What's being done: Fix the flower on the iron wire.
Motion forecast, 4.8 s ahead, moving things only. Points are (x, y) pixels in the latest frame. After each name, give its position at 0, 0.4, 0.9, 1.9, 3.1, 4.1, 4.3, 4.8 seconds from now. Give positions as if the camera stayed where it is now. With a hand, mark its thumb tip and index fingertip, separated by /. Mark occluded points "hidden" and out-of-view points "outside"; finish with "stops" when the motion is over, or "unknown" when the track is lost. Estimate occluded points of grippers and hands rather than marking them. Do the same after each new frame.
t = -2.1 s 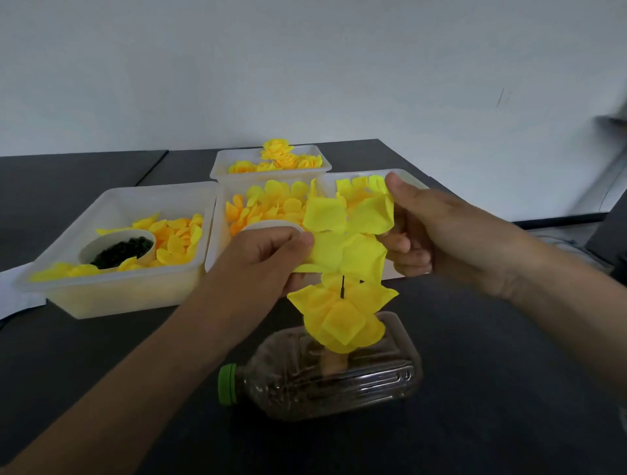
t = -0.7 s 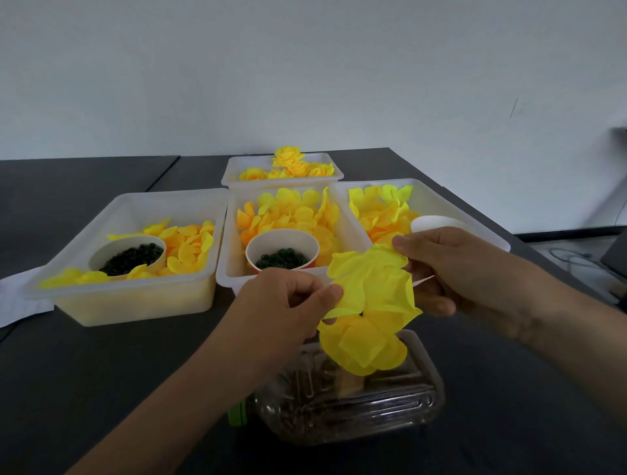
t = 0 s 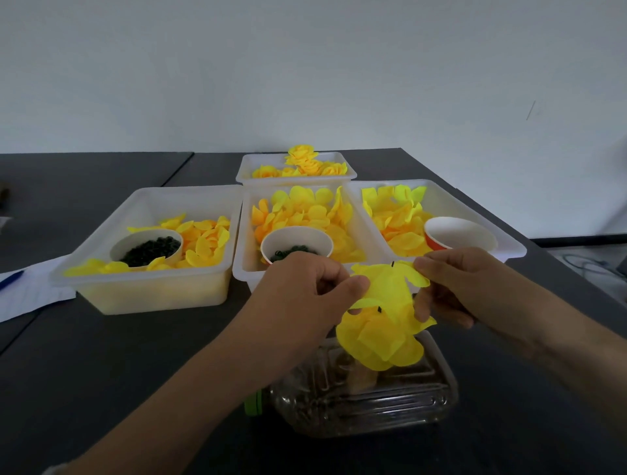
yellow petal layer: (390, 292) (381, 314) (382, 317) stops
yellow petal layer: hidden hidden hidden (409, 197) (409, 236) (386, 231) (401, 229) (388, 274)
left hand: (368, 274)/(348, 315) (360, 311)/(332, 347) (363, 317)/(334, 357) (301, 254)/(304, 274) (370, 232)/(330, 271) (353, 226)/(313, 266) (365, 223)/(324, 264) (340, 235)/(355, 290)
right hand: (412, 256)/(421, 286) (399, 274)/(422, 306) (386, 298)/(404, 328) (409, 183)/(431, 198) (434, 216)/(395, 233) (406, 267)/(374, 233) (403, 220)/(374, 236) (411, 234)/(429, 285)

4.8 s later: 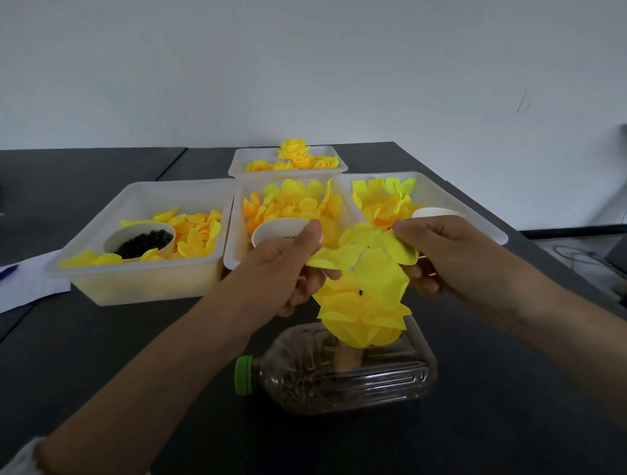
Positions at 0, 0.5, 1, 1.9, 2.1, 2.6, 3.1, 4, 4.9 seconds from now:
yellow petal layer: (365, 257) (364, 256) (367, 260) (363, 296) (363, 296) (362, 301) (369, 299) hidden hidden
left hand: (322, 222)/(337, 274) (327, 246)/(319, 284) (330, 239)/(316, 280) (341, 278)/(315, 311) (343, 281)/(315, 311) (337, 289)/(305, 318) (364, 309)/(372, 282) (365, 362)/(382, 297) (382, 339)/(383, 292)
right hand: (391, 220)/(406, 267) (389, 232)/(419, 270) (394, 236)/(407, 269) (385, 279)/(408, 312) (384, 285)/(398, 314) (384, 280)/(396, 300) (427, 247)/(427, 287) (425, 238)/(419, 238) (391, 194)/(392, 182)

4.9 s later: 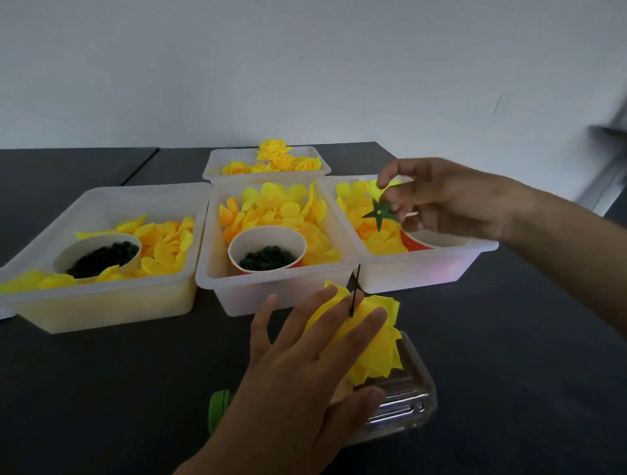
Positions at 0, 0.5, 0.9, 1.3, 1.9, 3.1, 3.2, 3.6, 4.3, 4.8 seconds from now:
green star-shaped calyx: (379, 213) (356, 274) (349, 308) (353, 316) (354, 321) (351, 318) (352, 319) (353, 321) (360, 330) (356, 338)
left hand: (378, 374)/(375, 314) (379, 378)/(379, 312) (380, 382)/(382, 311) (384, 399)/(385, 322) (250, 300)/(283, 288) (349, 312)/(348, 311) (350, 311)/(347, 313) (353, 303)/(348, 311) (356, 292)/(359, 290) (345, 334)/(339, 347)
right hand: (382, 203)/(383, 189) (363, 262)/(362, 252) (361, 246)/(357, 251) (333, 308)/(343, 305) (337, 315)/(345, 317) (340, 307)/(355, 315) (339, 305)/(358, 316) (345, 305)/(360, 319) (371, 331)/(362, 337) (370, 341)/(361, 346)

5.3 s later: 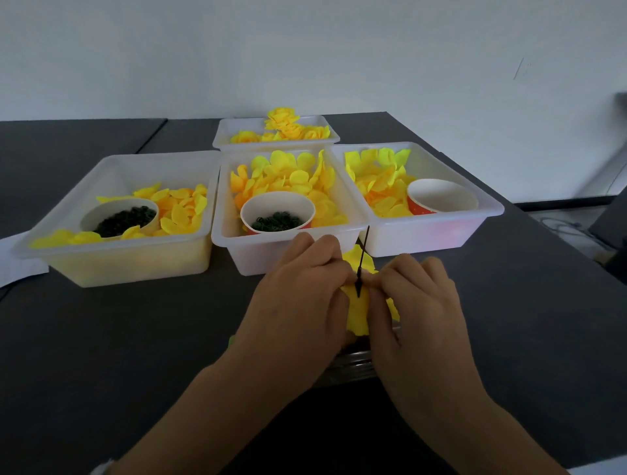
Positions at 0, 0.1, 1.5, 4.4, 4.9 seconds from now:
yellow fabric rose: (360, 304) (360, 304) (381, 187) hidden hidden
left hand: (340, 277)/(347, 290) (334, 263)/(350, 279) (375, 277)/(322, 167) unknown
right hand: (375, 289)/(366, 299) (380, 275)/(362, 283) (384, 180)/(380, 217) unknown

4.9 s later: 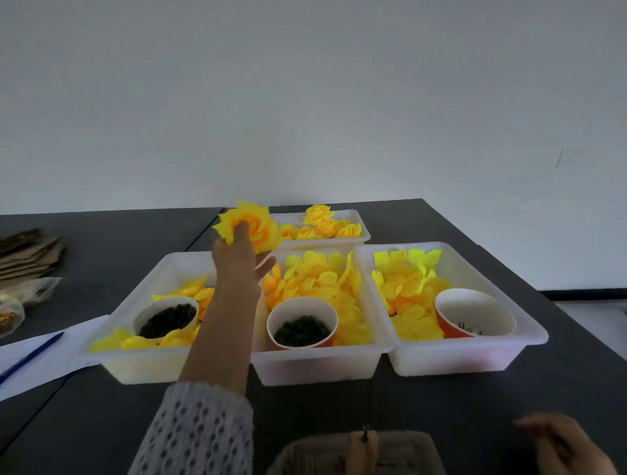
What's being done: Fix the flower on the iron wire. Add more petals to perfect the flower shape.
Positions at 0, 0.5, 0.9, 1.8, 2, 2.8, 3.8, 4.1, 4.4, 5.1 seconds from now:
small green plastic stem piece: hidden hidden hidden hidden hidden hidden (377, 354) (381, 362) (378, 354) (336, 326)

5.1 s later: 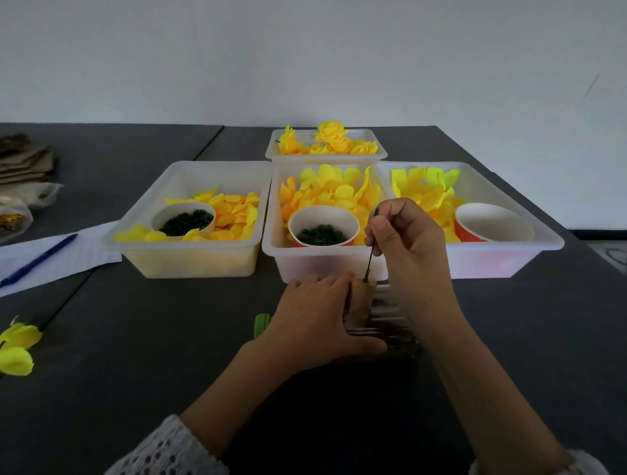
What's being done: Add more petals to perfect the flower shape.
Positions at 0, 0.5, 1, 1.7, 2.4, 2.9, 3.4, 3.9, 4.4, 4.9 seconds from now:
small green plastic stem piece: (377, 212) (382, 212) (382, 212) (385, 214) (386, 212) (380, 212) (376, 220) (367, 265) stops
left hand: (388, 341)/(368, 287) (387, 341)/(366, 285) (386, 342)/(366, 287) (389, 342)/(364, 289) (388, 342)/(363, 288) (388, 344)/(362, 290) (389, 343)/(362, 291) (389, 347)/(364, 292) (227, 212)/(245, 212) (244, 201)/(244, 204)
right hand: (375, 220)/(372, 229) (379, 219)/(373, 224) (378, 216)/(374, 221) (381, 219)/(370, 225) (382, 217)/(372, 221) (374, 218)/(369, 224) (370, 227)/(365, 235) (381, 252)/(376, 259) (441, 267)/(428, 272) (429, 270)/(417, 276)

